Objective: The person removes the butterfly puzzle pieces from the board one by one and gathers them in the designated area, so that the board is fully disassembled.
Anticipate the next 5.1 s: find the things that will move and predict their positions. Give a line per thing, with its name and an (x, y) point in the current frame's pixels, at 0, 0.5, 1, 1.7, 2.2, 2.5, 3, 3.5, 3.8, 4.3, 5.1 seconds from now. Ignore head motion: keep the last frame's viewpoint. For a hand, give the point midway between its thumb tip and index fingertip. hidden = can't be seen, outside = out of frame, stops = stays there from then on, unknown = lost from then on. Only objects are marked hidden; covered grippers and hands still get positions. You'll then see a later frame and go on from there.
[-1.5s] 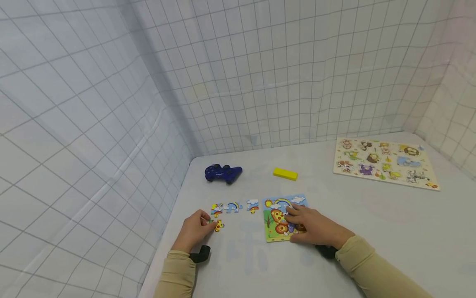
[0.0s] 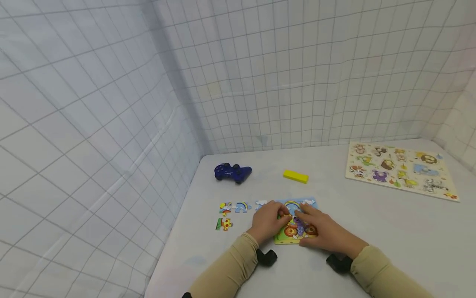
puzzle piece with purple butterfly face: (296, 219) (297, 219) (298, 219) (297, 218) (251, 218) (244, 223) stops
left hand: (281, 216) (282, 215) (283, 213) (281, 209) (238, 213) (231, 217) (230, 217) (229, 219) (230, 212) (275, 213) (295, 214)
right hand: (288, 227) (294, 222) (295, 219) (296, 218) (296, 218) (296, 218) (296, 218) (296, 219) (296, 218) (296, 217) (297, 213)

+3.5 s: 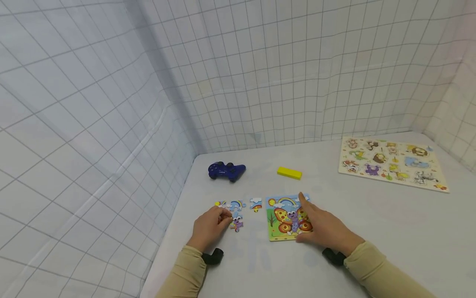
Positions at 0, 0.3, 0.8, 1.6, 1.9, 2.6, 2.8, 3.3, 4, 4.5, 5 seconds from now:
puzzle piece with spotted yellow wing: (303, 214) (303, 214) (303, 214) (304, 214) (304, 212) (304, 212) (304, 211) (280, 209) (257, 218) stops
left hand: (224, 218) (224, 211) (269, 210) (290, 211) (288, 212) (289, 212) (289, 211) (265, 209) (242, 219) stops

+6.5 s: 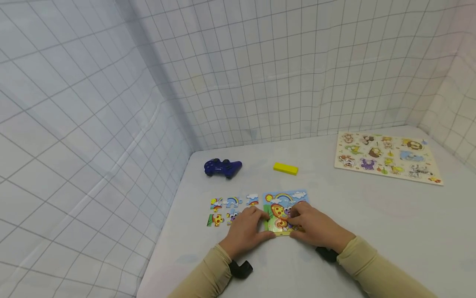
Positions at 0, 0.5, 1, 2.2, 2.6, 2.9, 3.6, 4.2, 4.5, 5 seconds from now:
green corner puzzle piece with red wing edge: (275, 228) (276, 226) (276, 225) (209, 241) stops
left hand: (264, 225) (266, 225) (266, 224) (200, 239) (202, 238) (204, 237) (265, 221) (274, 226) stops

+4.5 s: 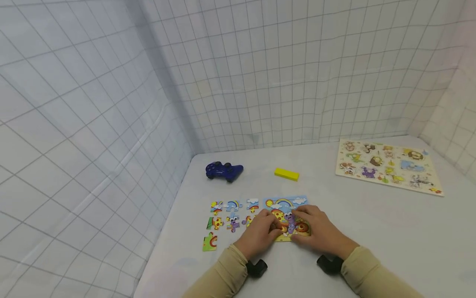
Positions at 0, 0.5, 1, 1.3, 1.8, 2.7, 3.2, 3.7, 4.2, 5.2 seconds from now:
puzzle piece with purple butterfly body: (289, 231) (290, 231) (290, 231) (290, 231) (290, 228) (233, 237) (232, 240) stops
left hand: (274, 230) (274, 230) (274, 229) (273, 229) (274, 226) (217, 238) (216, 240) (216, 240) (216, 243) (285, 223)
right hand: (283, 223) (286, 227) (288, 231) (287, 231) (287, 231) (287, 230) (287, 230) (287, 230) (287, 230) (287, 225)

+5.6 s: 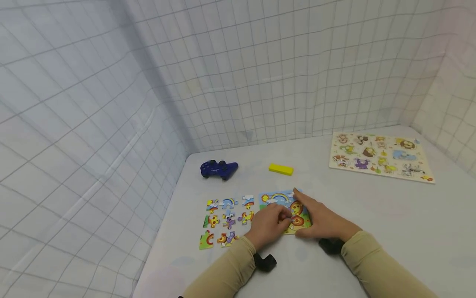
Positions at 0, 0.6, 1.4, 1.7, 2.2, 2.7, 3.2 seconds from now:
corner puzzle piece with round orange wing: (300, 223) (300, 225) (300, 224) (300, 224) (300, 224) (300, 222) (254, 220)
left hand: (283, 217) (286, 219) (286, 219) (286, 219) (286, 218) (286, 217) (242, 218)
right hand: (286, 211) (290, 199) (293, 204) stops

